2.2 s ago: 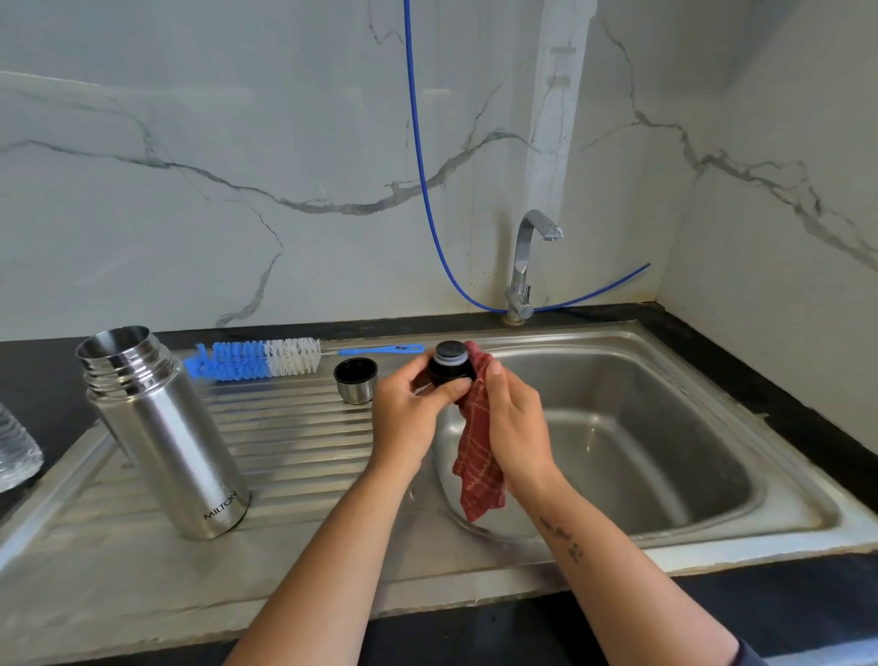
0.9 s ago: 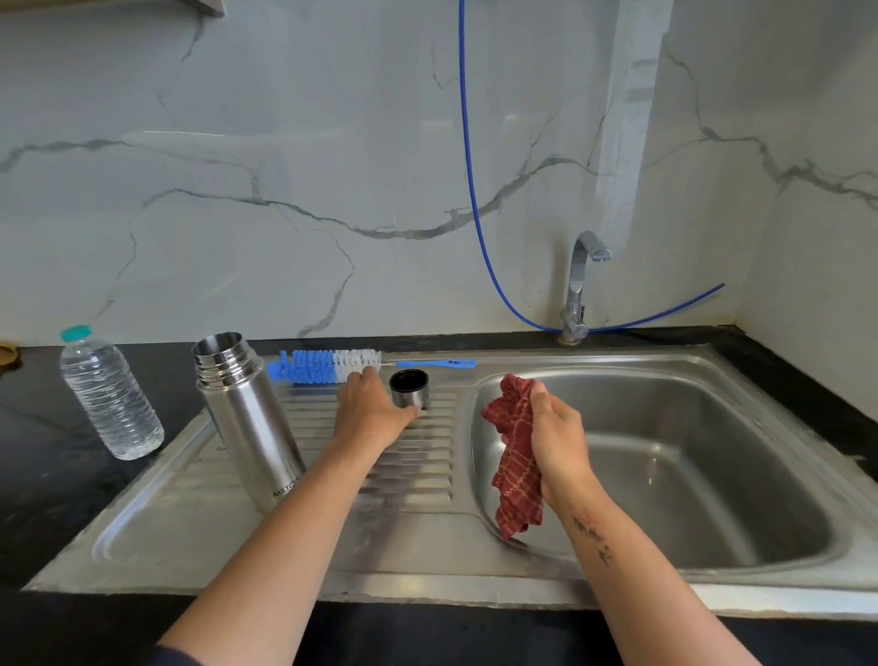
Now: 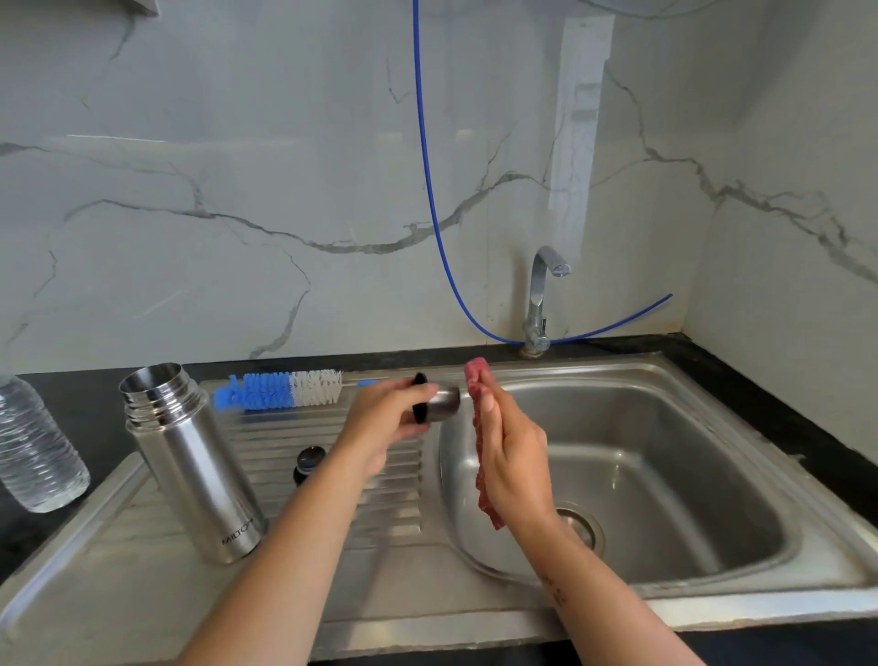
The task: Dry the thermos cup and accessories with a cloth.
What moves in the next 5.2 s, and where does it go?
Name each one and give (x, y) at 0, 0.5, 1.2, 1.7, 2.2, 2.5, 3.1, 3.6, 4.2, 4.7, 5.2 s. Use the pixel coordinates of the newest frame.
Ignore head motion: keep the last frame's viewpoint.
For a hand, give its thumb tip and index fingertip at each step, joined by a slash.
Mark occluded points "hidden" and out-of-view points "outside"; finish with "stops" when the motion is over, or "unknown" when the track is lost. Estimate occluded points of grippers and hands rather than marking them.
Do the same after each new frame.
small steel cup lid: (436, 400) (472, 416) (456, 405) (485, 423) (458, 415) (479, 421) (455, 411) (438, 397) (447, 431) (439, 432) (447, 420)
red checked cloth: (481, 439) (490, 468) (480, 488) (504, 479) (482, 486) (499, 483) (505, 448) (497, 446) (486, 507) (473, 512) (485, 499)
left hand: (437, 393)/(435, 386) (494, 437)/(488, 401) (483, 411)/(464, 388) (498, 448)/(484, 393) (479, 432)/(465, 386) (490, 448)/(475, 393) (469, 427)/(442, 370) (445, 390)/(446, 394) (440, 382)/(460, 418) (423, 393)/(447, 425) (431, 382)/(454, 440)
right hand: (483, 398)/(470, 368) (518, 385)/(474, 388) (493, 399)/(478, 387) (533, 389)/(484, 398) (485, 402)/(469, 384) (523, 389)/(481, 401) (538, 380)/(509, 379) (501, 388)/(504, 365) (462, 413)/(457, 441) (443, 418)/(429, 446) (451, 418)/(466, 449)

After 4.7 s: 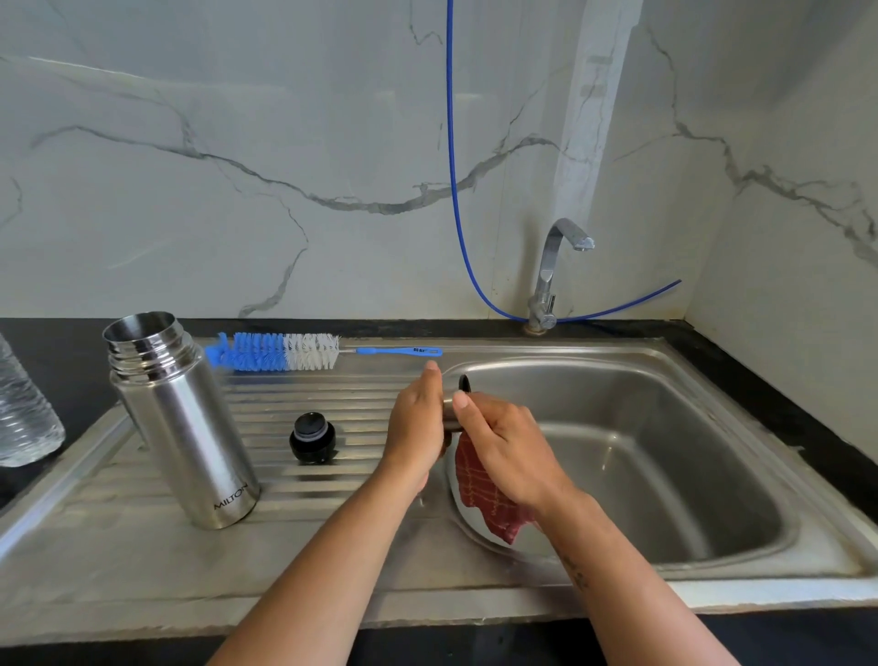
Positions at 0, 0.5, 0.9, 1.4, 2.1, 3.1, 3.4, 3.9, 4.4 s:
small steel cup lid: (454, 406) (466, 394) (460, 395) (463, 408) (476, 403) (489, 391) (595, 391) (596, 409) (618, 419)
red checked cloth: (483, 490) (501, 478) (510, 493) (506, 467) (521, 498) (543, 509) (665, 520) outside outside
left hand: (433, 364)/(455, 400) (445, 353)/(463, 416) (441, 351)/(468, 399) (440, 351)/(472, 382) (448, 356)/(473, 379) (497, 381)/(500, 372) (596, 362)/(595, 375) (582, 379)/(609, 406) (599, 384)/(628, 428)
right hand: (457, 392)/(437, 420) (465, 393)/(478, 425) (459, 408)/(465, 422) (456, 423)/(470, 429) (473, 398)/(471, 417) (495, 416)/(481, 411) (621, 424)/(598, 403) outside/(863, 419) outside

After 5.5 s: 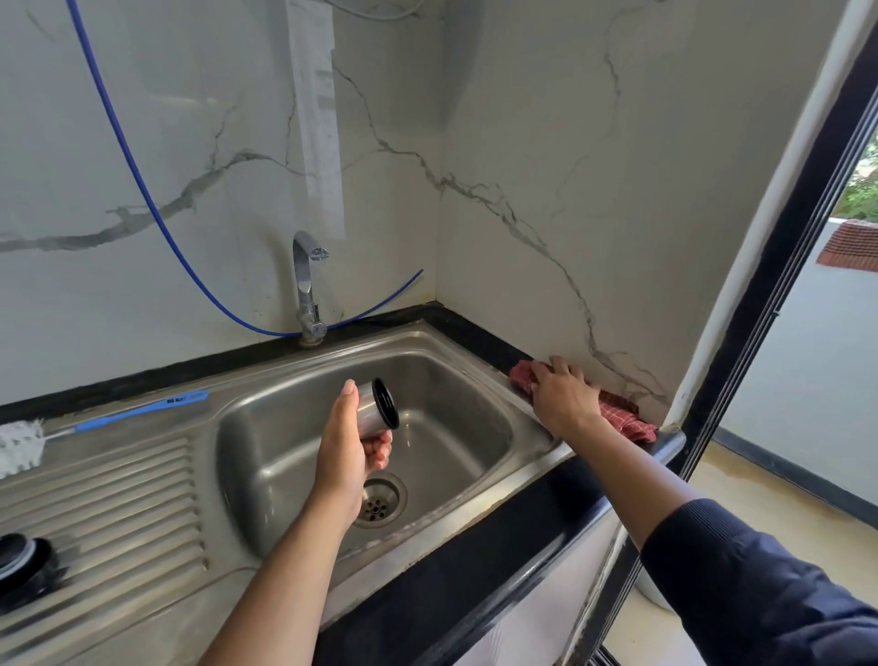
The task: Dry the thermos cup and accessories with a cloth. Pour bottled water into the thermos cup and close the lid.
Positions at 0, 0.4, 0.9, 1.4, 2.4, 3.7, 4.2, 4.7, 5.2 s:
small steel cup lid: (375, 409) (371, 405) (127, 468) (114, 493) (126, 501) stops
left hand: (354, 384)/(389, 411) (348, 386)/(369, 395) (57, 465)/(158, 433) outside/(51, 559) unknown
right hand: (542, 390)/(536, 372) (467, 378)/(466, 370) (94, 512)/(126, 428) (82, 526)/(125, 444) outside outside outside outside outside

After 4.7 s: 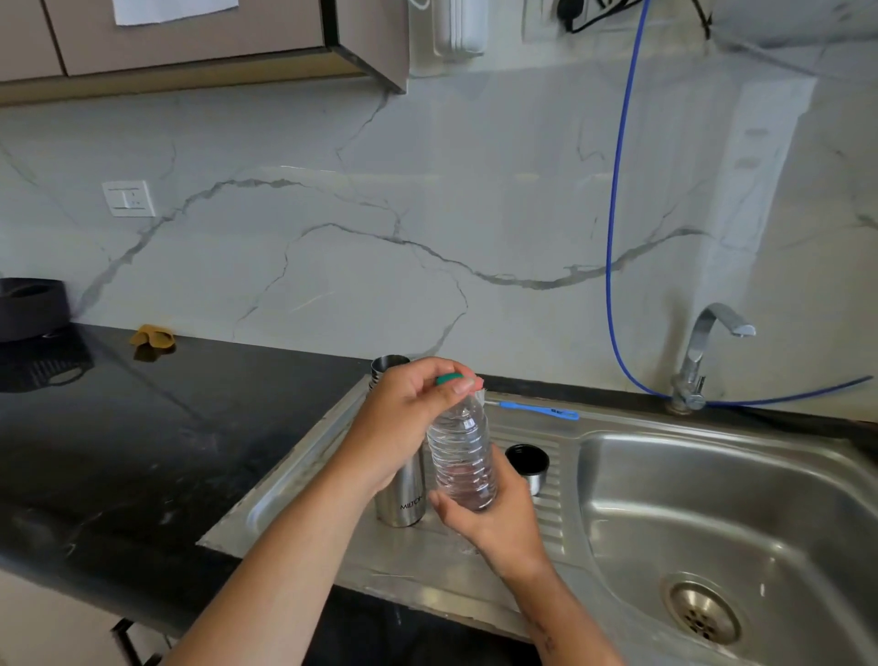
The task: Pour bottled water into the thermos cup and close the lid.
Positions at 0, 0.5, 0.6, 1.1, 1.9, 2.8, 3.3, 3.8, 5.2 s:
clear plastic water bottle: (462, 456) (475, 459) (479, 457) (471, 458) (469, 462) (475, 420) (490, 405) (504, 384) (509, 361)
teal bottle cap: (449, 380) (460, 379) (473, 375) (363, 368) (314, 531) (303, 534) stops
left hand: (466, 383)/(474, 382) (502, 372)/(482, 376) (497, 378)/(501, 380) (348, 348)/(377, 377) (335, 518)/(309, 521) (432, 479)/(391, 438) (430, 482)/(387, 431) (430, 483)/(387, 431) (433, 487)/(390, 440)
right hand: (430, 497)/(453, 461) (440, 486)/(470, 461) (441, 484)/(471, 457) (437, 490)/(470, 455) (434, 496)/(468, 460) (454, 445)/(471, 406) (471, 434)/(478, 365) (489, 414)/(484, 335) (497, 393)/(485, 321)

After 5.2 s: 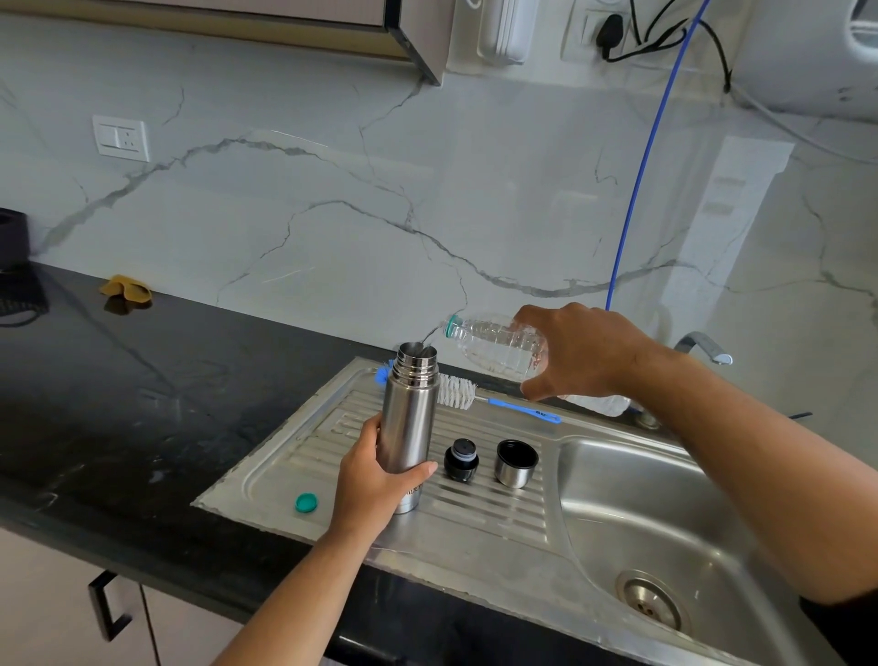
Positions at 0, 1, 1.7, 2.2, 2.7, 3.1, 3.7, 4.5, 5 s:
clear plastic water bottle: (532, 358) (536, 351) (538, 345) (537, 344) (537, 343) (536, 341) (533, 341) (527, 335) (517, 327)
right hand: (518, 387)/(510, 319) (524, 380)/(512, 311) (526, 373)/(512, 302) (524, 373)/(510, 301) (525, 370)/(509, 299) (525, 370)/(507, 302) (526, 369)/(505, 304) (526, 367)/(499, 302) (521, 358)/(491, 297)

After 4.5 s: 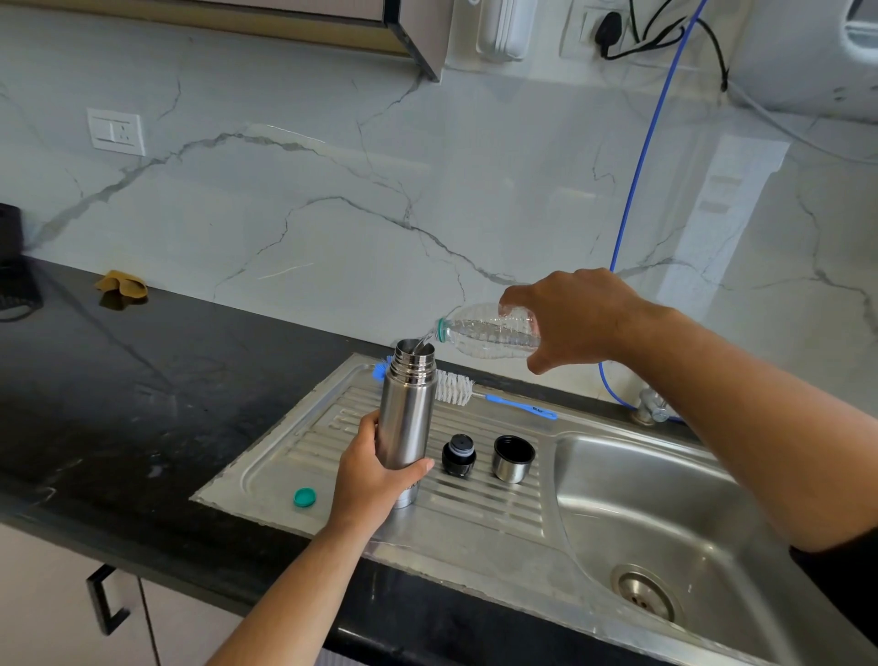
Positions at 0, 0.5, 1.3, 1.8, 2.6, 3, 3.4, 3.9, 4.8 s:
clear plastic water bottle: (525, 331) (516, 323) (497, 305) (476, 286) (475, 283) (480, 289) (504, 374) (511, 463) (493, 481)
teal bottle cap: (305, 497) (305, 497) (305, 497) (305, 497) (305, 497) (305, 497) (305, 497) (310, 493) (467, 391)
left hand: (433, 468)/(396, 418) (433, 466)/(396, 418) (433, 467)/(394, 419) (433, 466)/(394, 416) (433, 466)/(394, 417) (433, 466)/(394, 416) (403, 447)/(379, 421) (313, 491)/(322, 480) (464, 382)/(458, 373)
right hand: (524, 363)/(498, 298) (519, 353)/(490, 293) (510, 318)/(463, 272) (494, 292)/(435, 263) (490, 287)/(429, 267) (492, 293)/(433, 269) (479, 412)/(498, 348) (470, 471)/(499, 440) (452, 506)/(487, 447)

